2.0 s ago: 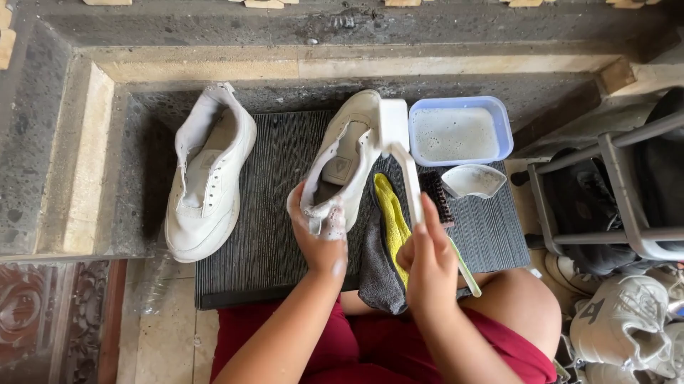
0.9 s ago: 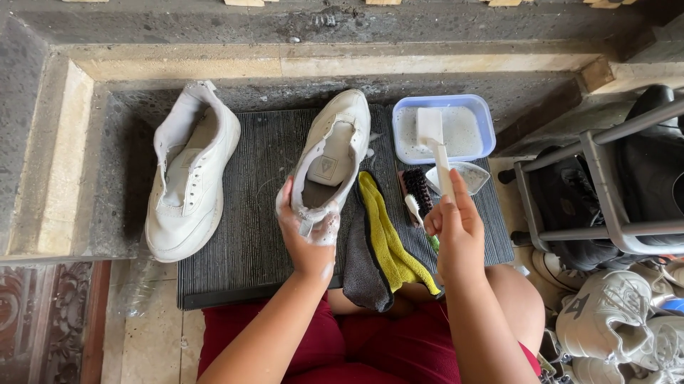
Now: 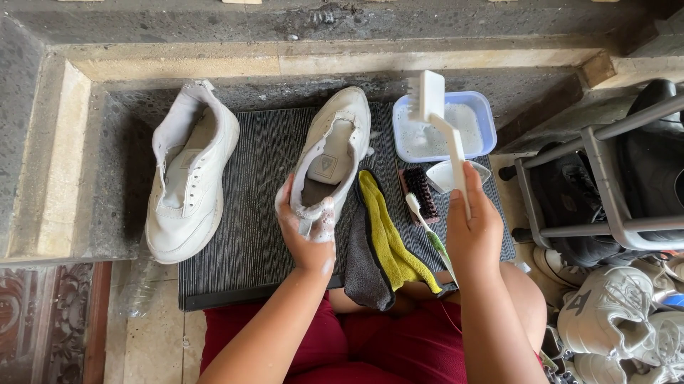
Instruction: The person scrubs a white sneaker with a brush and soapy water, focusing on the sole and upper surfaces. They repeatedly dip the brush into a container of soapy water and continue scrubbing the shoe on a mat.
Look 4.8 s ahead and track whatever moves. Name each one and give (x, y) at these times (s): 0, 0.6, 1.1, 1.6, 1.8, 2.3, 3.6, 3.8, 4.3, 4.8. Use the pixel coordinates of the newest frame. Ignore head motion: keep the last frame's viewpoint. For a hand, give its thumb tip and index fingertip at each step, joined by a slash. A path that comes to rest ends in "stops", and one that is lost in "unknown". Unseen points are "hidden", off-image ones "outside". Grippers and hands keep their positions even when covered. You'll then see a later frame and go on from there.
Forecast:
white sneaker: (331, 160) (325, 165) (329, 166) (335, 164) (340, 160) (346, 157) (356, 152) (357, 151) (351, 155) (347, 171)
white long-handled scrub brush: (452, 138) (383, 120) (369, 119) (384, 114) (388, 111) (364, 110) (359, 125) (348, 126) (359, 123) (332, 145)
left hand: (337, 197)/(290, 179) (331, 205)/(287, 189) (335, 205)/(298, 192) (343, 200)/(308, 183) (344, 198)/(313, 177) (356, 201)/(332, 181) (368, 200)/(304, 154) (364, 205)/(330, 167) (362, 212)/(332, 169) (357, 220)/(331, 183)
right hand: (459, 196)/(468, 167) (417, 170)/(409, 140) (402, 158)/(396, 131) (406, 155)/(399, 127) (414, 149)/(412, 123) (392, 124)/(368, 99) (388, 138)/(373, 119) (381, 145)/(368, 125) (397, 128)/(403, 121) (347, 144)/(346, 137)

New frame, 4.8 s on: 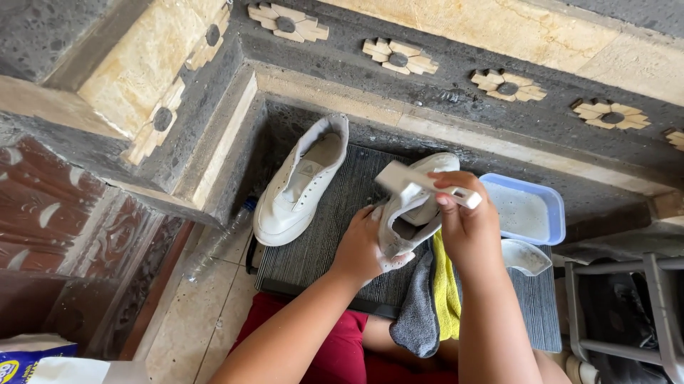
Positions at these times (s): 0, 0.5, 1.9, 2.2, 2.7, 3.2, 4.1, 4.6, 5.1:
white long-handled scrub brush: (425, 183) (425, 177) (443, 171) (450, 169) (468, 172) (470, 194) (415, 275) (447, 302) (469, 319)
left hand: (410, 255)/(398, 217) (407, 259)/(393, 221) (409, 264)/(391, 205) (409, 272)/(401, 211) (407, 271)/(405, 221) (411, 269)/(401, 208) (386, 267)/(356, 204) (411, 276)/(388, 202) (418, 263)/(394, 203)
right hand: (440, 186)/(438, 181) (427, 174)/(431, 170) (470, 176)/(468, 172) (484, 178)/(481, 174) (473, 183)/(477, 179) (485, 227)/(492, 225) (444, 290)/(439, 287) (505, 334)/(511, 336) (557, 376)/(549, 358)

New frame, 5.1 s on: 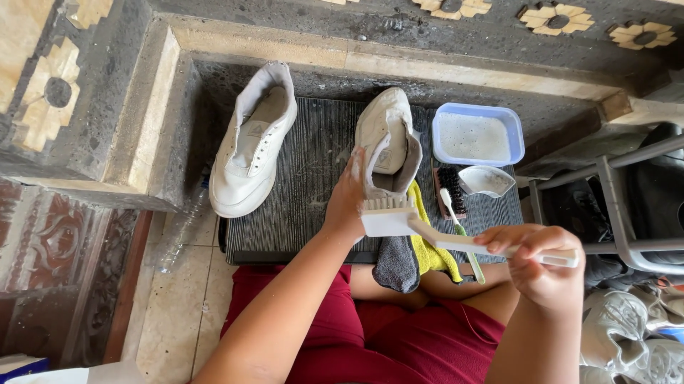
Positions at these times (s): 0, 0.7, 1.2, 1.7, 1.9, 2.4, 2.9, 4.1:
white sneaker: (387, 146) (393, 143) (396, 142) (396, 140) (397, 142) (399, 138) (406, 141) (372, 159)
white long-handled scrub brush: (445, 240) (461, 228) (443, 224) (450, 217) (464, 218) (446, 203) (539, 187) (509, 165)
left hand: (393, 204)/(360, 148) (400, 191)/(359, 142) (390, 176)/(372, 141) (403, 183)/(367, 141) (403, 178)/(367, 137) (393, 176)/(367, 144) (392, 181)/(365, 138) (489, 198)/(478, 166)
right hand: (529, 272)/(521, 258) (540, 231)/(543, 234) (509, 221)/(514, 221) (518, 221)/(521, 220) (530, 226)/(533, 225) (509, 215)/(516, 215) (592, 224)/(585, 224) (525, 208)/(522, 197)

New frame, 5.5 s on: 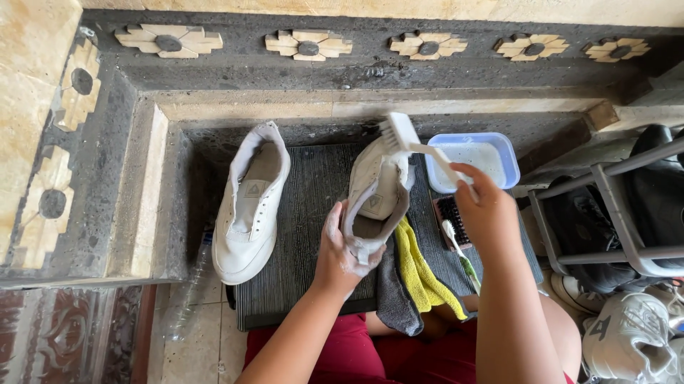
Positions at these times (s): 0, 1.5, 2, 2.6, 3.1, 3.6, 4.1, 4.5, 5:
white sneaker: (378, 195) (349, 156) (340, 157) (331, 156) (332, 158) (333, 152) (341, 160) (357, 175) (355, 179)
white long-handled scrub brush: (436, 155) (393, 205) (391, 212) (374, 217) (371, 206) (349, 225) (413, 185) (426, 201) (439, 187)
left hand: (384, 246)/(340, 210) (306, 190)/(289, 165) (315, 243)/(287, 185) (269, 205)/(258, 182) (295, 228)/(273, 187) (293, 238)/(272, 206) (292, 238)/(285, 198) (314, 217)/(277, 199) (307, 193)/(335, 190)
right hand: (468, 186)/(458, 168) (424, 242)/(424, 230) (429, 237)/(429, 232) (415, 241)/(409, 227) (409, 241)/(403, 241) (402, 251)/(380, 230) (443, 218)/(437, 209) (455, 238)/(451, 244) (455, 237)/(447, 229)

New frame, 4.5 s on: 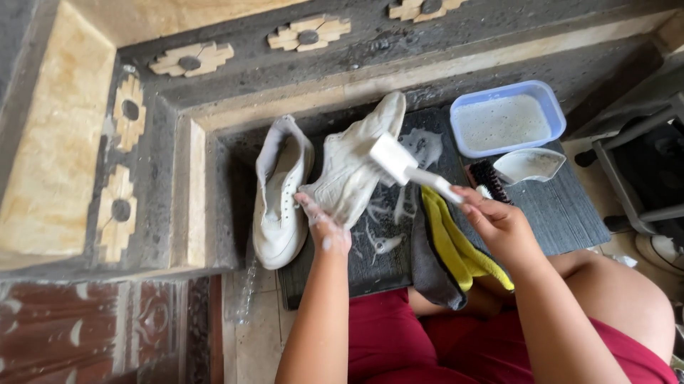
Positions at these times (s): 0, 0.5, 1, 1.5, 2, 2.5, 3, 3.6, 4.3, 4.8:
white sneaker: (355, 163) (357, 166) (369, 169) (369, 169) (367, 170) (365, 170) (363, 172) (353, 166) (278, 119) (302, 103)
white long-handled scrub brush: (424, 178) (434, 161) (440, 136) (437, 145) (426, 164) (460, 144) (433, 140) (395, 173) (359, 238) (399, 187)
left hand: (309, 208)/(281, 197) (304, 187)/(334, 181) (312, 187)/(346, 177) (311, 188)/(345, 180) (307, 185)/(343, 175) (309, 191)/(341, 179) (303, 190)/(337, 179) (307, 184)/(331, 175) (274, 187)/(314, 143) (296, 202)/(344, 153)
right hand: (459, 211)/(456, 218) (456, 209)/(449, 203) (464, 174)/(458, 163) (463, 177)/(453, 171) (472, 187)/(460, 184) (492, 171)/(481, 168) (467, 162)/(456, 152) (431, 196)/(420, 192) (407, 275)/(395, 260) (429, 253)/(427, 219)

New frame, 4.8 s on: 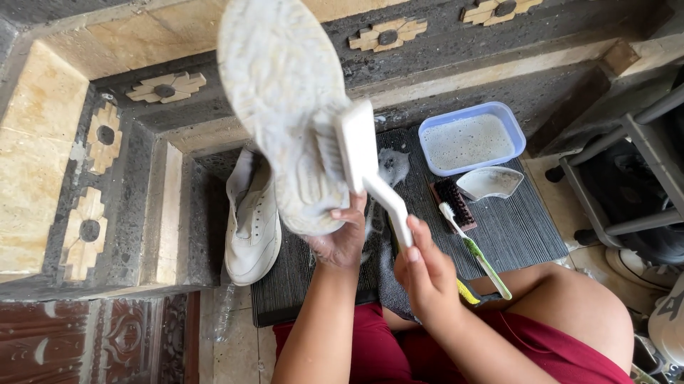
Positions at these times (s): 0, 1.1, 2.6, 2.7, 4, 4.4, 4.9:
white sneaker: (291, 115) (312, 148) (323, 142) stops
white long-handled scrub brush: (383, 193) (402, 170) (350, 216) (344, 192) (352, 231) (366, 188) (437, 224)
left hand: (285, 207)/(331, 161) (350, 191)/(351, 194) (319, 196)/(311, 186) (321, 196)/(309, 186) (342, 192)/(314, 198) (316, 195)/(314, 181) (298, 179)/(313, 163)
right hand: (411, 256)/(409, 223) (424, 217)/(425, 184) (371, 264)/(370, 229) (369, 241)/(367, 210) (371, 297)/(368, 255) (384, 244)/(382, 202) (448, 285)/(458, 247)

